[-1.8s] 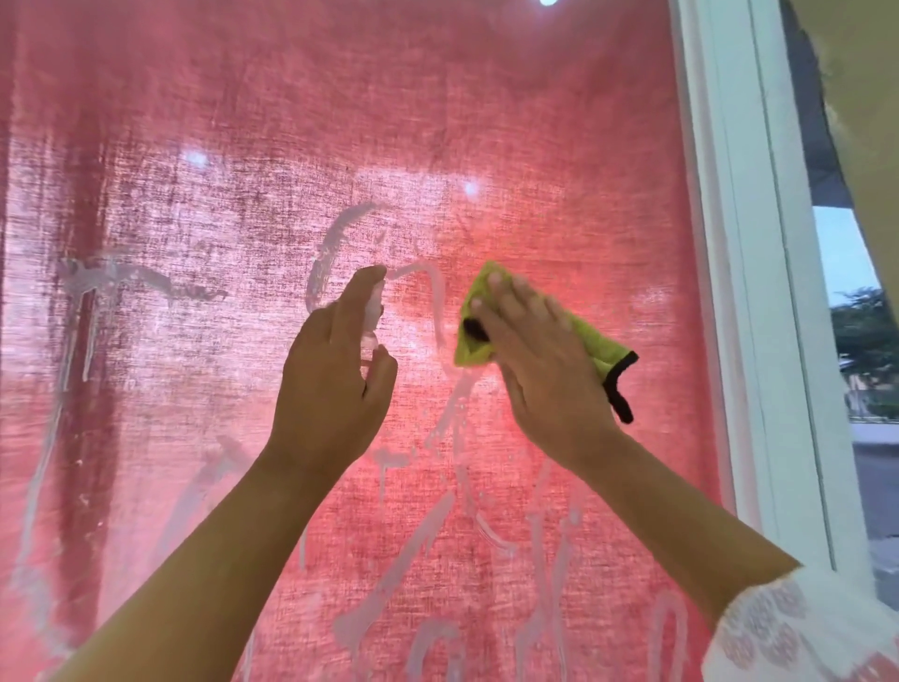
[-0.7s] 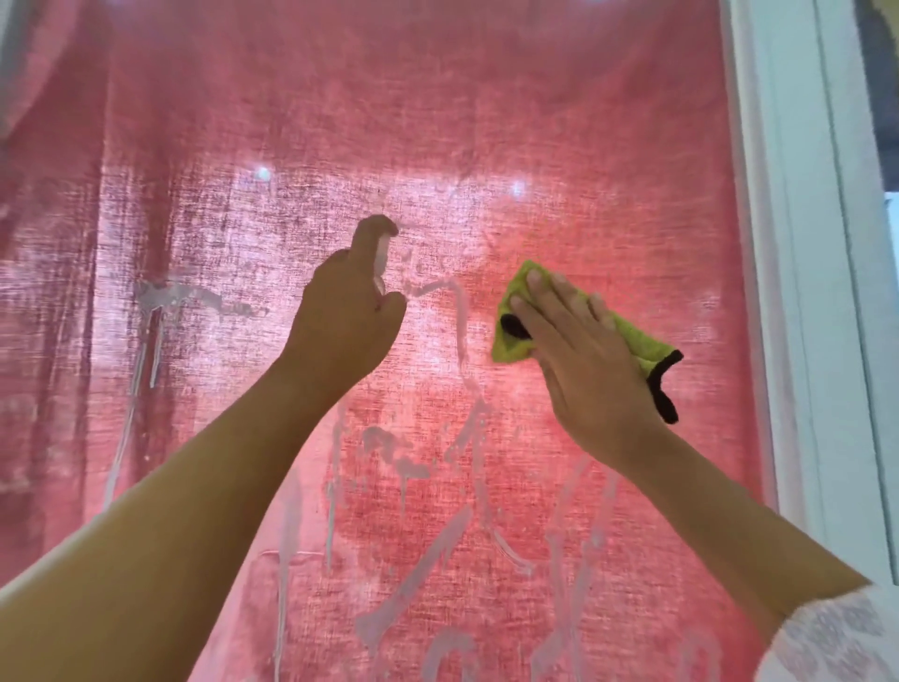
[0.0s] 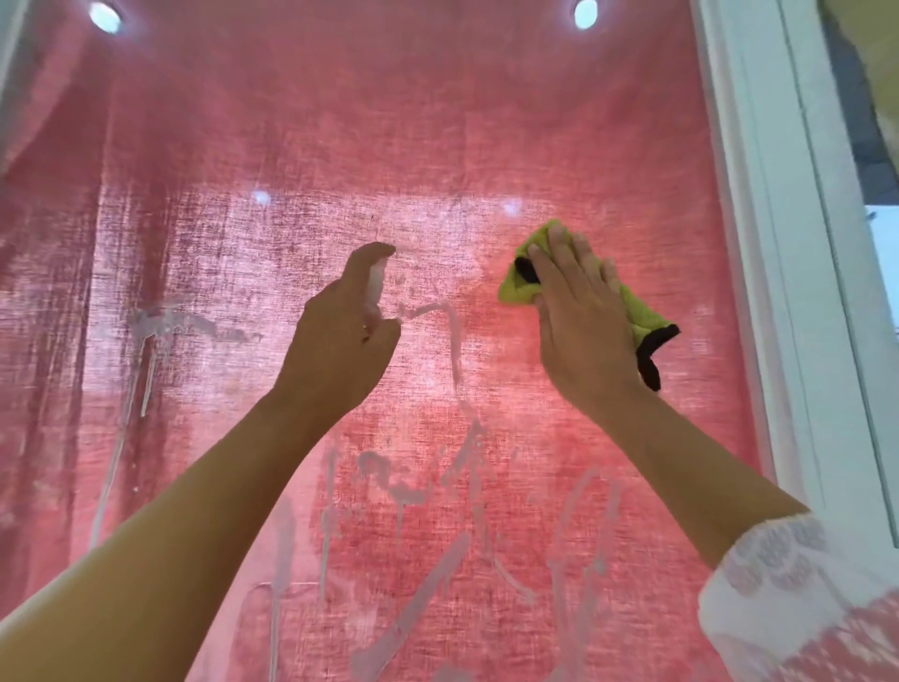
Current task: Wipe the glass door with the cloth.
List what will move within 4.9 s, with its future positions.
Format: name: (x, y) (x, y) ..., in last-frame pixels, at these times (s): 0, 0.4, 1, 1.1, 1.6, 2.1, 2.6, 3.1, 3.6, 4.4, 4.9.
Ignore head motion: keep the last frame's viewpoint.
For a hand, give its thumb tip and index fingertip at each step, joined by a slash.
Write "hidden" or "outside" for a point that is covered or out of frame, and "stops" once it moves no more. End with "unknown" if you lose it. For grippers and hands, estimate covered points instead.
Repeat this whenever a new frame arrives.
yellow-green cloth with black trim: (579, 288) (553, 310) (526, 294) (485, 280) (475, 281) (466, 243) (463, 267) (444, 301) (427, 317) (354, 370) (359, 326)
small clear spray bottle: (371, 301) (301, 307) (262, 328) (260, 326) (262, 327) (269, 328) (223, 338) (220, 340) (218, 340) (208, 338) (195, 347)
left hand: (383, 315)/(394, 247) (312, 325)/(312, 251) (277, 342)/(273, 271) (277, 340)/(273, 270) (279, 343)/(276, 271) (279, 347)/(283, 277) (235, 355)/(235, 282) (231, 361)/(229, 287) (225, 362)/(228, 292) (219, 357)/(213, 285) (203, 368)/(198, 296)
right hand: (550, 298)/(540, 245) (527, 327)/(507, 276) (499, 303)/(492, 246) (464, 296)/(448, 238) (438, 287)/(437, 240) (432, 242)/(433, 196) (432, 269)/(431, 221) (414, 307)/(411, 257) (397, 330)/(388, 282) (328, 392)/(305, 344) (334, 344)/(317, 291)

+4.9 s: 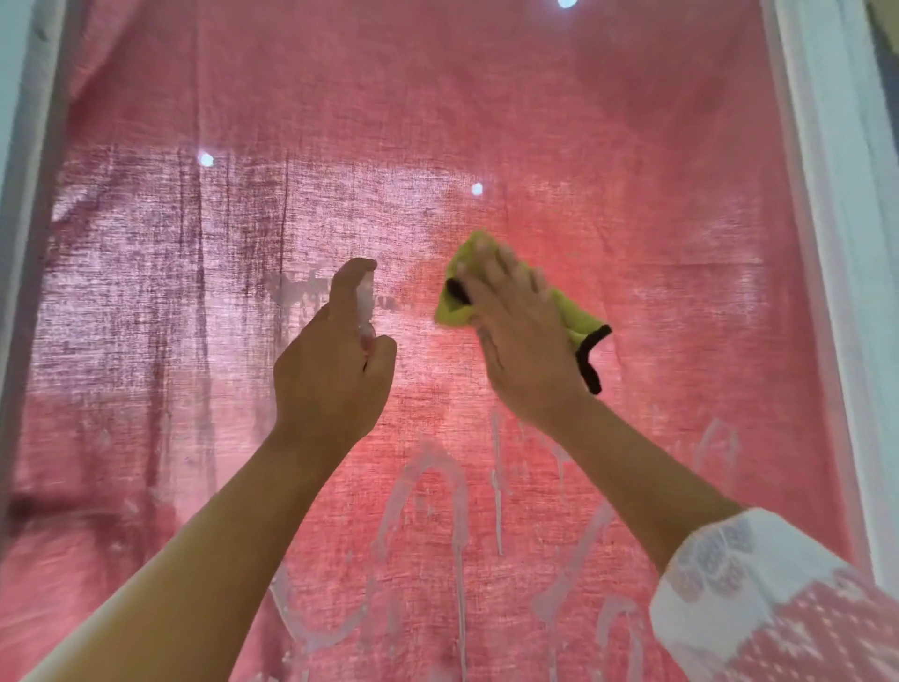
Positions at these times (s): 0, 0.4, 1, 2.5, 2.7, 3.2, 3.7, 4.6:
yellow-green cloth with black trim: (513, 295) (549, 272) (549, 266) (466, 320) (458, 282) (430, 288) (405, 292) (412, 285)
small clear spray bottle: (364, 315) (362, 318) (321, 231) (208, 301) (175, 313) (133, 313) (163, 339) (129, 350)
left hand: (372, 336)/(367, 262) (372, 337)/(367, 263) (332, 245)/(316, 148) (220, 317)/(200, 259) (197, 330)/(162, 306) (158, 341)/(124, 285) (177, 370)/(152, 280) (143, 380)/(123, 305)
right hand: (483, 313)/(468, 260) (521, 282)/(510, 228) (522, 277)/(516, 221) (437, 340)/(415, 289) (431, 289)/(425, 233) (401, 298)/(394, 242) (379, 305)/(369, 248) (383, 291)/(375, 239)

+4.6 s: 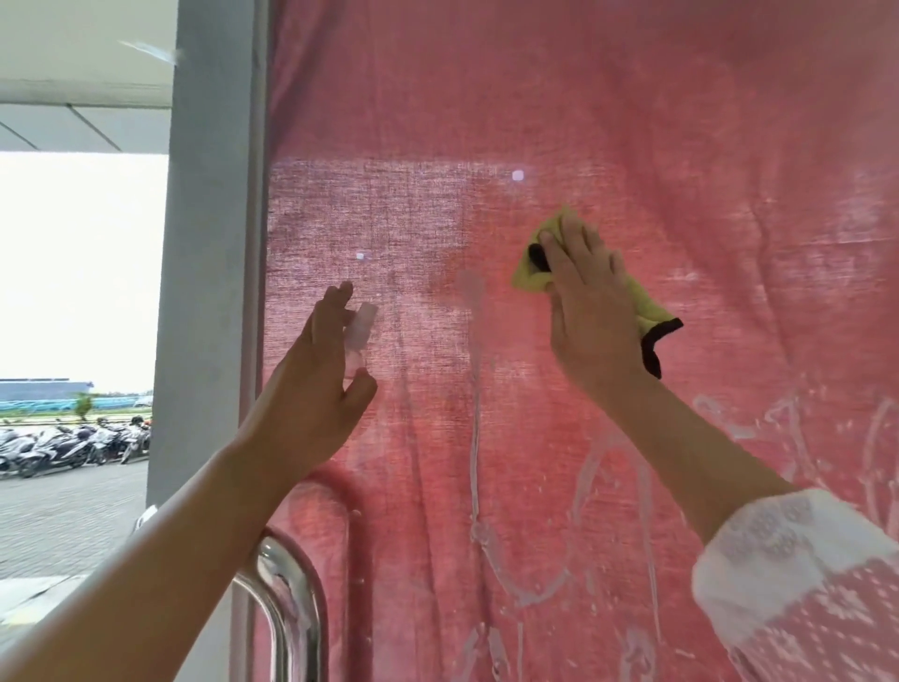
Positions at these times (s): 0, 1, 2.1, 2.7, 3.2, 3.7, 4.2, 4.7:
yellow-green cloth with black trim: (589, 274) (536, 317) (444, 305) (414, 342) (406, 429) (399, 474) (490, 437) (589, 471)
small clear spray bottle: (355, 340) (259, 318) (258, 324) (256, 328) (263, 323) (272, 332) (308, 336) (447, 399)
left hand: (366, 367)/(350, 301) (285, 338)/(264, 295) (281, 343)/(256, 303) (284, 347)/(261, 307) (279, 346)/(240, 293) (288, 353)/(264, 312) (326, 365)/(292, 288) (459, 421)/(429, 358)
right hand: (559, 281)/(551, 233) (509, 333)/(491, 281) (437, 328)/(404, 279) (400, 367)/(360, 321) (384, 459)/(339, 420) (388, 497)/(335, 469) (477, 463)/(429, 429) (576, 491)/(528, 458)

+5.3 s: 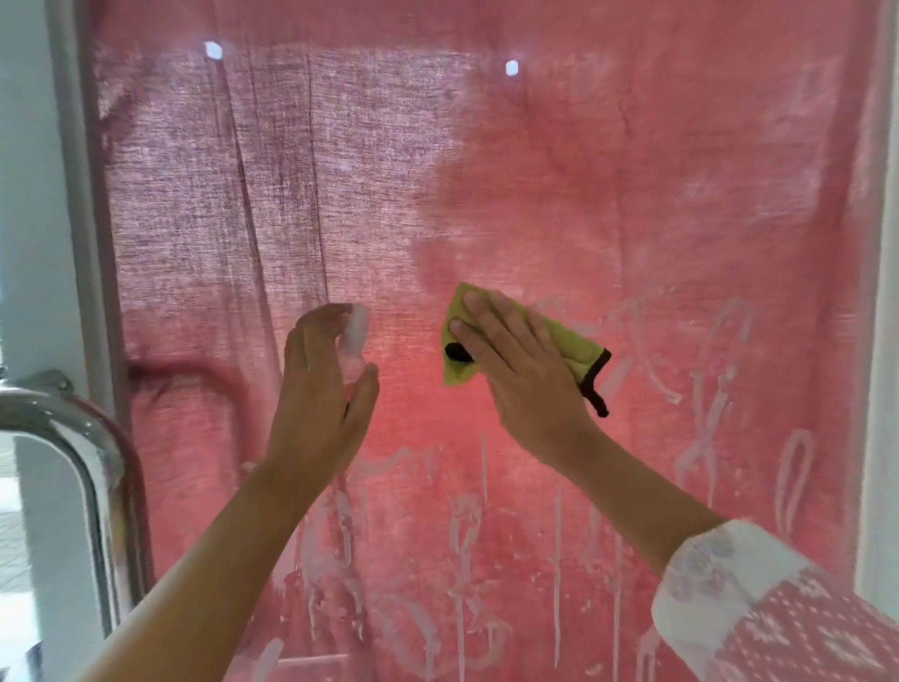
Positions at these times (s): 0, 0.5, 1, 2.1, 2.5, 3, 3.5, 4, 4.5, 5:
yellow-green cloth with black trim: (517, 337) (493, 330) (555, 381) (735, 345) (745, 315) (646, 304) (612, 325) (571, 307) (512, 262) (602, 310)
small clear spray bottle: (353, 346) (390, 337) (413, 336) (563, 314) (572, 321) (519, 324) (494, 301) (462, 303) (423, 311) (471, 332)
left hand: (370, 360)/(357, 311) (413, 351)/(384, 319) (437, 349)/(411, 306) (573, 317)/(582, 236) (584, 324)/(593, 252) (532, 334)/(530, 257) (524, 305)/(494, 241) (473, 318)/(467, 239) (439, 321)/(431, 255) (487, 336)/(480, 272)
right hand: (498, 350)/(464, 310) (486, 347)/(443, 313) (543, 397)/(504, 363) (732, 356)/(712, 310) (742, 327)/(733, 278) (623, 320)/(609, 268) (591, 341)/(578, 293) (552, 324)/(530, 280) (505, 280)/(468, 234) (582, 323)/(558, 278)

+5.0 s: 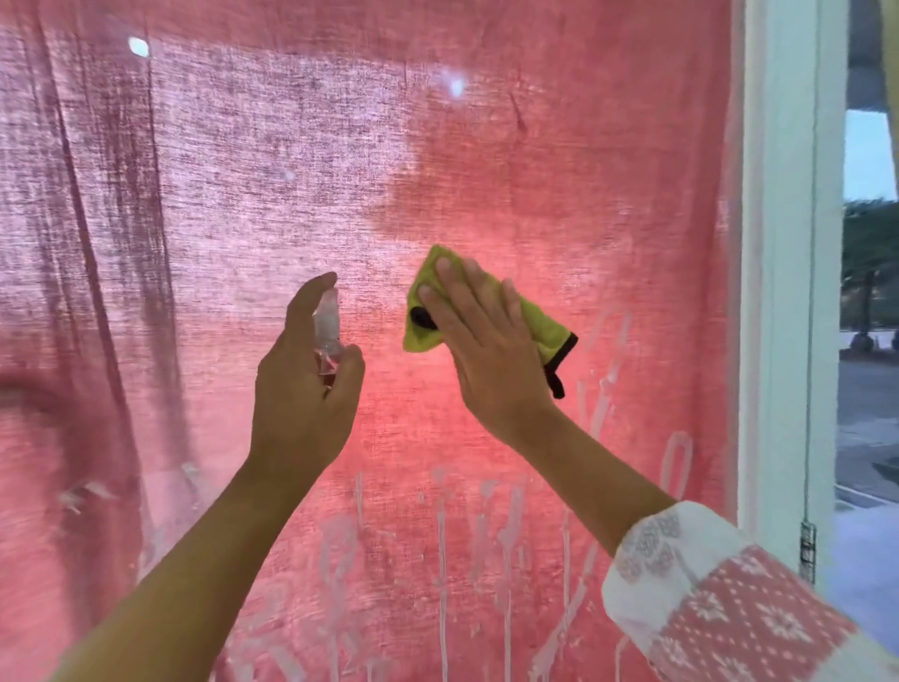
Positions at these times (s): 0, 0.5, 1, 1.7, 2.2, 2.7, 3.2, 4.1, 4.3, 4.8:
yellow-green cloth with black trim: (480, 312) (548, 389) (689, 416) (723, 330) (713, 268) (682, 287) (706, 302) (641, 350) (661, 302) (634, 399)
small clear spray bottle: (327, 335) (437, 330) (537, 356) (614, 333) (584, 354) (534, 356) (536, 361) (538, 361) (518, 366) (530, 382)
left hand: (349, 339)/(334, 269) (456, 330)/(440, 267) (547, 352)/(555, 289) (620, 337)/(631, 291) (592, 359)/(599, 310) (543, 357)/(539, 300) (543, 360)/(546, 305) (549, 361)/(551, 305) (530, 362)/(532, 308) (537, 370)/(545, 319)
right hand: (463, 326)/(433, 278) (534, 402)/(500, 369) (664, 428)/(650, 386) (709, 333)/(713, 291) (698, 267)/(705, 221) (659, 293)/(659, 244) (684, 306)/(682, 260) (628, 362)/(601, 331) (637, 310)/(628, 265) (614, 416)/(585, 399)

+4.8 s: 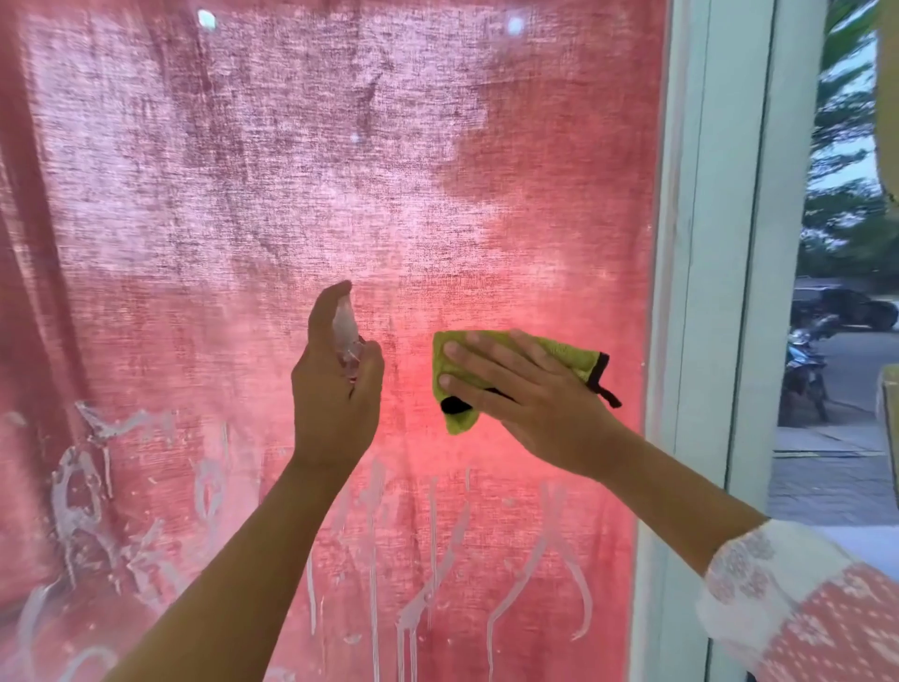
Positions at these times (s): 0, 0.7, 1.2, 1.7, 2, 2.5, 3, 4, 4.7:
yellow-green cloth with black trim: (510, 370) (584, 336) (602, 370) (600, 288) (582, 327) (482, 374) (429, 331) (591, 493) (604, 416)
small clear spray bottle: (347, 345) (380, 385) (384, 382) (384, 381) (387, 384) (356, 392) (310, 401) (393, 424) (396, 429)
left hand: (368, 333)/(358, 278) (400, 378)/(387, 326) (398, 379)/(387, 325) (400, 381)/(390, 327) (399, 380)/(394, 326) (377, 390)/(371, 338) (331, 394)/(326, 341) (410, 421)/(401, 370) (411, 424)/(403, 374)
right hand: (491, 387)/(449, 366) (568, 346)/(533, 304) (578, 377)/(587, 327) (577, 299)/(582, 246) (555, 334)/(549, 284) (473, 388)/(425, 360) (427, 347)/(376, 311) (568, 502)/(570, 454) (581, 420)/(595, 375)

